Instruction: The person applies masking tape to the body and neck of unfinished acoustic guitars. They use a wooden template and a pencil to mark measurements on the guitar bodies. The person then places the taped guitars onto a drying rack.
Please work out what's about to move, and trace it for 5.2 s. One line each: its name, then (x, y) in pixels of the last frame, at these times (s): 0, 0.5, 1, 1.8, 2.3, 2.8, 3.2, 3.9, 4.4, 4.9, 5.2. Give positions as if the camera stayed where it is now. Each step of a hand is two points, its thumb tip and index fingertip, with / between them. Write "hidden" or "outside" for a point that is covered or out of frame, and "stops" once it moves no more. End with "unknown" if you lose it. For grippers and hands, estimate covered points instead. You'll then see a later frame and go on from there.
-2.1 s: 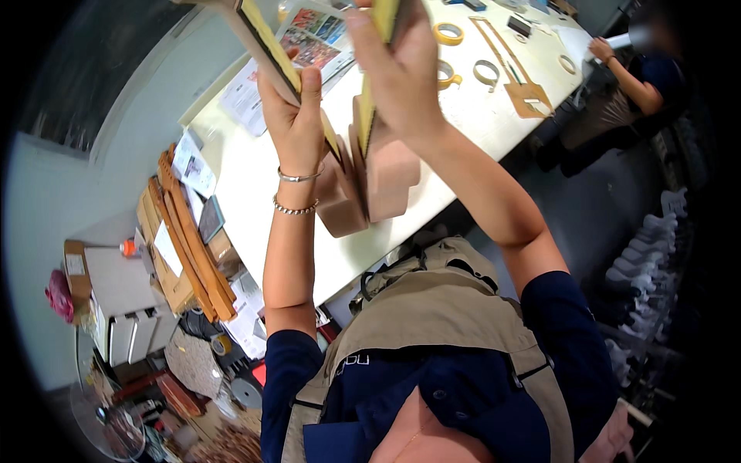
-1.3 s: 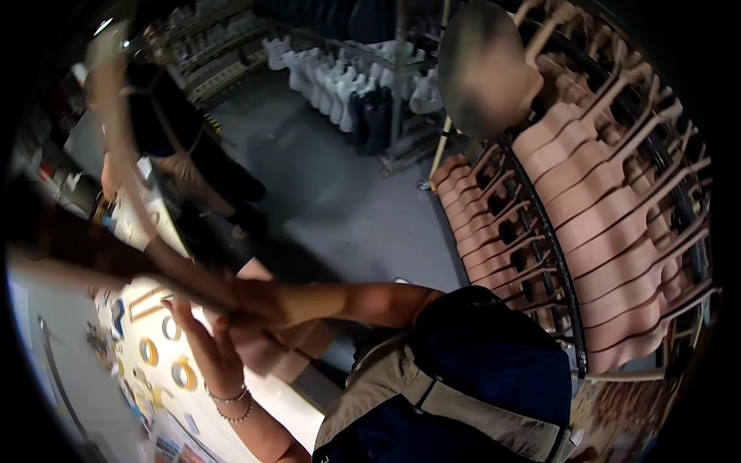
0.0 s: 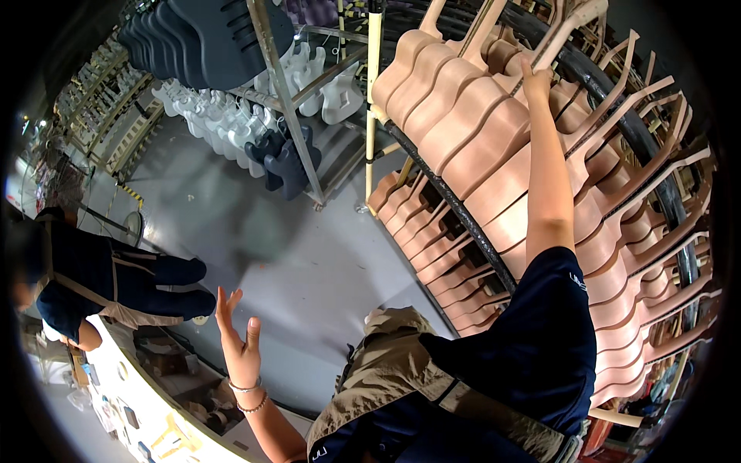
unfinished wooden guitar: hidden (532, 172) (488, 163) outside outside outside stops
unfinished wooden guitar: hidden (545, 207) (530, 187) outside outside outside outside outside outside stops
wooden template: (171, 438) (171, 438) (171, 438) (171, 438) (171, 438) (171, 438) (172, 444) (177, 449) outside outside outside
green pencil: (174, 437) (174, 437) (174, 437) (174, 437) (174, 437) (174, 437) (175, 436) (177, 434) outside outside outside
left hand: (260, 318)/(221, 288) (268, 320)/(242, 295) (318, 326)/(305, 308) outside outside outside outside outside (271, 460)/outside (271, 461)/outside (269, 461)/outside
right hand: (516, 54)/(539, 65) (588, 110)/(621, 130) (536, 96)/(567, 90) outside outside outside (182, 446)/(179, 442) (186, 433)/(176, 435) outside outside outside

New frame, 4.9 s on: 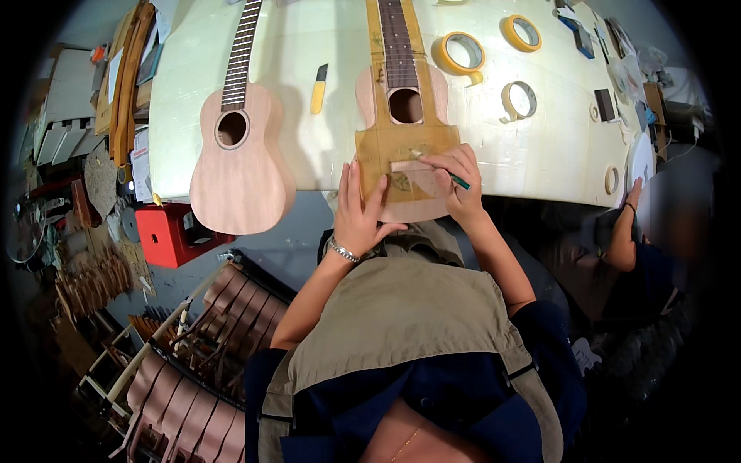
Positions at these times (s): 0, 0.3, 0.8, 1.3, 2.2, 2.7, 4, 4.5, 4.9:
unfinished wooden guitar: (233, 124) (233, 124) (233, 124) (233, 124) (256, 117) (267, 114) (244, 114) stops
wooden template: (405, 130) (409, 133) (407, 133) (268, 112) (238, 141) (257, 141) (548, 140) stops
green pencil: (446, 172) (428, 183) (481, 141) (334, 132) (243, 189) (262, 166) (565, 156) (562, 144) (562, 144)
cream masking tape roll: (519, 100) (519, 100) (519, 100) (519, 100) (519, 100) (519, 100) (519, 100) (523, 98) (500, 152)
left hand: (404, 225)/(386, 173) (407, 226)/(386, 174) (403, 223)/(382, 172) (226, 208)/(193, 170) unknown
right hand: (429, 169)/(426, 160) (422, 173)/(422, 168) (457, 132)/(464, 136) (329, 120)/(345, 133) (262, 188)/(254, 173) (267, 168)/(275, 172) (553, 166)/(553, 158) (513, 100)/(514, 97) (480, 165)/(490, 135)

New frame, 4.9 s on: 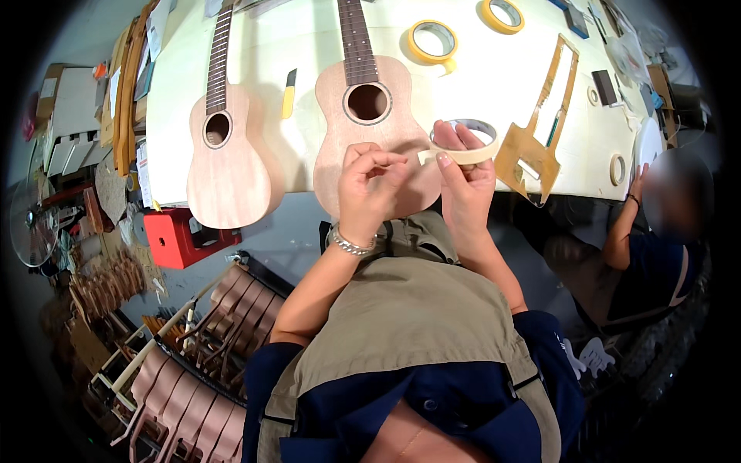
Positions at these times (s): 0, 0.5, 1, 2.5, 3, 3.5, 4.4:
yellow-handled blade: (288, 94) (288, 94) (288, 94) (391, 175) (183, 172) hidden hidden
cream masking tape roll: (464, 140) (461, 161) (454, 157) (440, 216) (277, 159) (184, 189) (245, 172)
left hand: (403, 168)/(398, 164) (359, 175)/(348, 178) (357, 171)/(345, 171) (388, 169)/(382, 170) (182, 155)/(177, 152) (217, 201)/(213, 202) (242, 198)/(240, 178)
right hand: (441, 157)/(453, 123) (432, 162)/(427, 136) (430, 157)/(417, 133) (387, 207)/(376, 199) (288, 168)/(312, 134) (226, 203)/(226, 174) (276, 171)/(252, 152)

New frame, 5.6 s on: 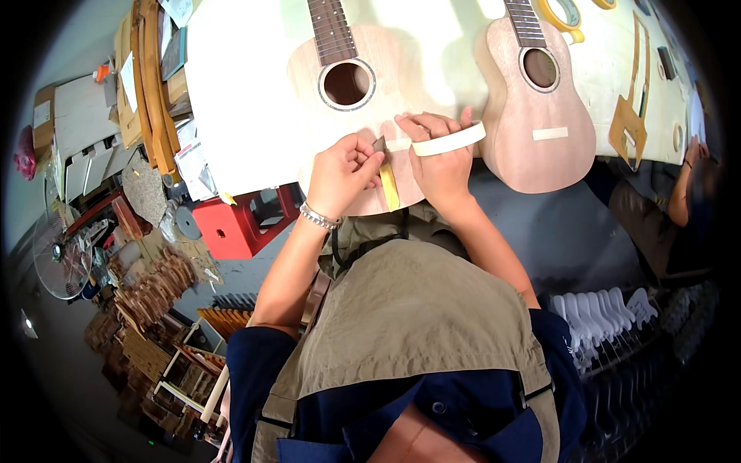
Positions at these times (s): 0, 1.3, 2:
unfinished wooden guitar: (346, 83) (214, 136) (281, 124)
unfinished wooden guitar: (540, 69) outside outside
yellow-handled blade: (387, 174) (269, 49) (269, 49)
cream masking tape roll: (448, 138) (626, 45) (626, 45)
left hand: (381, 155)/(372, 158) (239, 139)/(223, 86) (411, 131)/(413, 100)
right hand: (413, 140)/(401, 120) outside (557, 26)/(558, 22)

